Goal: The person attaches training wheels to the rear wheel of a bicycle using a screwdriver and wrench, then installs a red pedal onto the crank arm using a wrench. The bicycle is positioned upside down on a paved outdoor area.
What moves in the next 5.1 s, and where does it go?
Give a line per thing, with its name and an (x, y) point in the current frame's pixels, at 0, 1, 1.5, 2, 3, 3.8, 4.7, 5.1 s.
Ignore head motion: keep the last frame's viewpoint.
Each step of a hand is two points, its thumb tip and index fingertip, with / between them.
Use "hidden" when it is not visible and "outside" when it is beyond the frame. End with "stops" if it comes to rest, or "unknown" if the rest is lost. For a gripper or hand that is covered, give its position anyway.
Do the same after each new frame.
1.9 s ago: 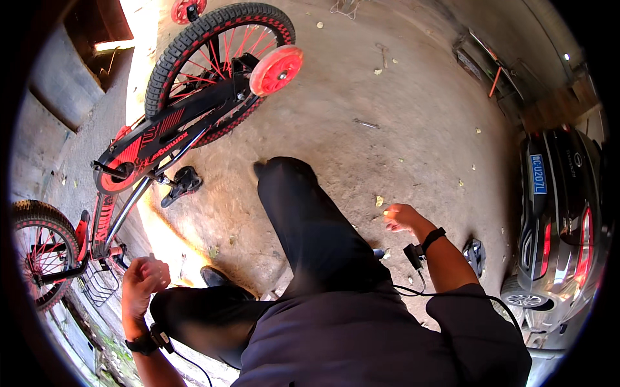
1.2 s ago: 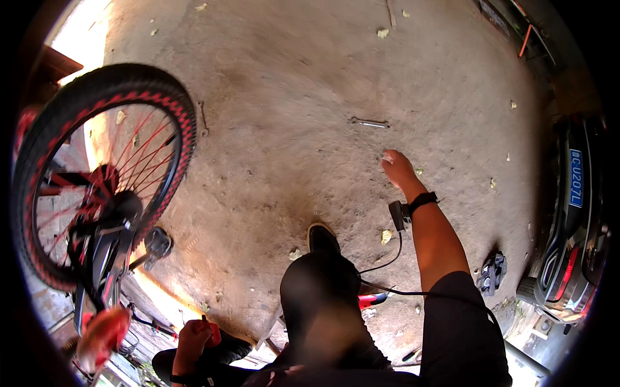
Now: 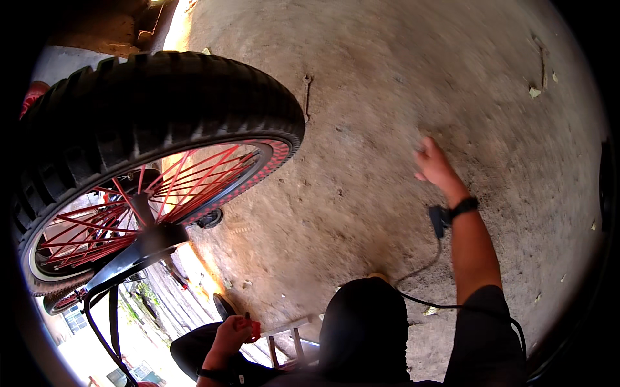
red bicycle pedal: (251, 331) (254, 340) (255, 344) (253, 343) (253, 343) (255, 341) (246, 331) (241, 326)
shiny silver combination wrench: hidden (354, 122) hidden hidden hidden hidden (302, 247) (276, 276)
dull double open-end wrench: (307, 98) hidden hidden hidden hidden hidden (307, 245) (285, 272)
left hand: (251, 329)/(245, 321) (251, 337)/(251, 333) (251, 342)/(248, 336) (249, 343)/(245, 335) (250, 342)/(244, 334) (254, 342)/(246, 334) (248, 328)/(253, 322) (241, 336)/(242, 327)
right hand: (416, 156)/(418, 148) (369, 128)/(360, 122) (323, 112)/(317, 109) (317, 118)/(318, 117) (289, 124)/(289, 119) (283, 159)/(285, 147) (327, 248)/(334, 240) (300, 277)/(310, 265)

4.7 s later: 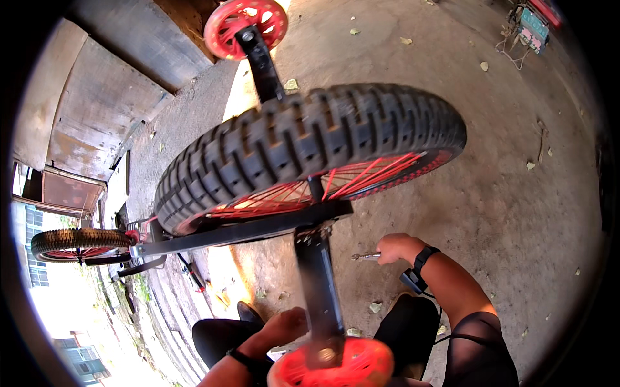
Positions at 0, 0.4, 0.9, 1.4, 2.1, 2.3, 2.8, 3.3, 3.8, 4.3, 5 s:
red bicycle pedal: (297, 330) (295, 325) (271, 354) (241, 350) (221, 334) (195, 329) (181, 330) (179, 331) (178, 340) stops
shiny silver combination wrench: (370, 256) (350, 274) (291, 305) (278, 309) (266, 293) (246, 294) (221, 307) (242, 300) hidden hidden hidden
dull double open-end wrench: (368, 258) (349, 277) (293, 310) (283, 317) (268, 296) (249, 298) (229, 318) (250, 313) (191, 325) (182, 331) (172, 335)
left hand: (307, 325)/(308, 321) (294, 334)/(292, 326) (269, 357)/(265, 350) (238, 354)/(238, 346) (220, 343)/(221, 337) (192, 330)/(192, 320) (173, 329)/(177, 319) (170, 329)/(174, 320) (168, 336)/(171, 325) (169, 342)/(169, 329) unknown
right hand: (384, 261)/(387, 258) (362, 281)/(368, 274) (300, 317)/(310, 311) (279, 319)/(288, 320) (265, 302)/(276, 298) (247, 304)/(254, 302) (223, 315)/(224, 312) (242, 308)/(245, 304) (190, 332)/(196, 323) (186, 338)/(180, 327) (175, 342)/(170, 330)

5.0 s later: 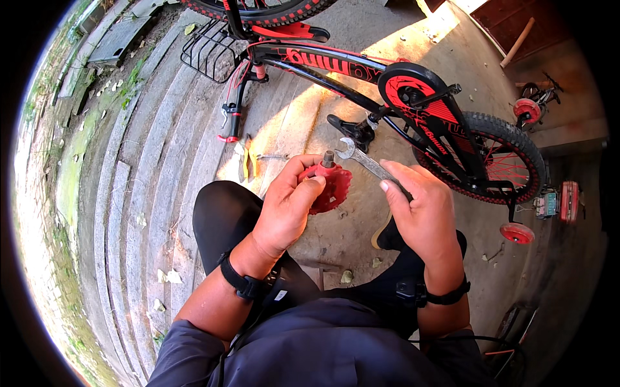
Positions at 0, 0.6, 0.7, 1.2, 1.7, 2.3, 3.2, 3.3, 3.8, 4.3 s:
red bicycle pedal: (327, 184) (325, 182) (325, 178) (331, 182) (334, 186) (337, 192) (324, 193) (323, 193) stops
dull double open-end wrench: (382, 173) (383, 175) (385, 179) (394, 183) (396, 185) (395, 190) (386, 201) (387, 202) (390, 205) (392, 206)
right hand: (388, 185)/(387, 166) (393, 187)/(391, 168) (394, 189)/(391, 169) (401, 194)/(396, 176) (402, 196)/(394, 177) (408, 201)/(400, 181) (408, 215)/(400, 191) (410, 216)/(402, 191) (412, 221)/(403, 194) (413, 221)/(405, 195)

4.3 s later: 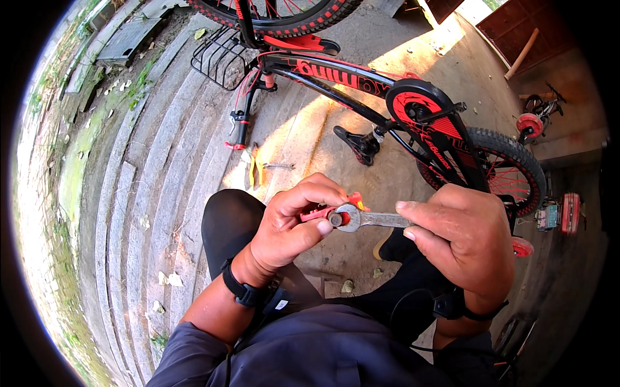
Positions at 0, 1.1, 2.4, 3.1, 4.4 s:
red bicycle pedal: (332, 211) (337, 202) (326, 202) (330, 202) (217, 142)
dull double open-end wrench: (397, 221) (387, 182) (363, 166) (363, 168) (336, 218)
left hand: (330, 225)/(345, 205) (326, 208)/(339, 191) (314, 205)/(328, 187) (315, 206)/(331, 192) (190, 136)/(200, 123)
right hand: (417, 236)/(410, 210) (398, 190)/(378, 172) (368, 185)/(355, 161) (367, 189)/(356, 166) (323, 239)/(324, 240)

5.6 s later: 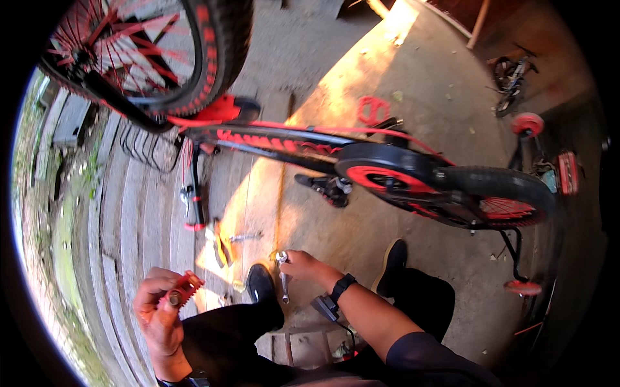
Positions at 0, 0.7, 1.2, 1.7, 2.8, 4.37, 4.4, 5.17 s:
red bicycle pedal: (182, 289) (321, 343) (360, 355) (352, 355) (353, 352) (351, 354) (351, 354) (348, 358)
shiny silver combination wrench: (284, 277) (406, 321) (413, 353) (407, 358) (406, 361) (419, 330) (419, 328) (413, 330)
left hand: (173, 298)/(174, 285) (305, 340)/(318, 317) (351, 350)/(365, 330) (343, 355)/(355, 335) (344, 353)/(359, 331) (343, 354)/(358, 339) (343, 355)/(358, 340) (341, 357)/(359, 344)
right hand: (281, 266)/(283, 268) (393, 332)/(393, 312) (405, 364)/(408, 347) (399, 363)/(403, 355) (394, 369)/(397, 356) (461, 314)/(465, 310) (460, 313)/(464, 309) (453, 312)/(457, 309)

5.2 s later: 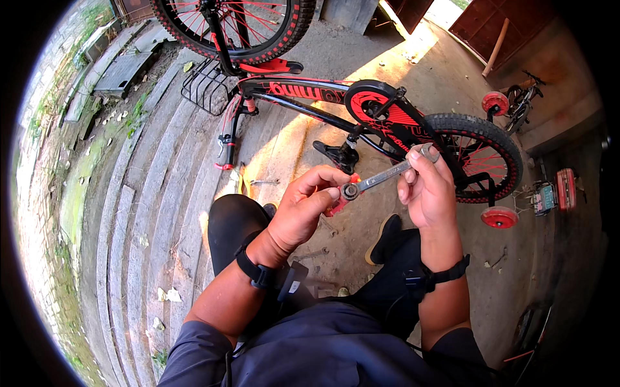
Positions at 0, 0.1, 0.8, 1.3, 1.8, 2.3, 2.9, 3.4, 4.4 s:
red bicycle pedal: (341, 196) (341, 196) (342, 188) (338, 189) (332, 184) (331, 189) (377, 135) (383, 127) (375, 129)
shiny silver combination wrench: (389, 173) (389, 173) (397, 171) (402, 154) (388, 156) (398, 163) (408, 130) stops
left hand: (336, 191)/(350, 178) (336, 191)/(349, 178) (337, 186)/(345, 172) (328, 178)/(339, 169) (314, 163)/(333, 161) (328, 178)/(333, 170) (374, 117)/(378, 119) (383, 104)/(388, 113) (375, 97)/(384, 108)
right hand: (414, 153)/(417, 155) (414, 152)/(417, 155) (431, 156)/(429, 155) (448, 147)/(434, 148) (409, 188)/(401, 158) (403, 176)/(393, 160) (396, 139)/(395, 138) (395, 135)/(397, 131) (393, 138)/(395, 132)

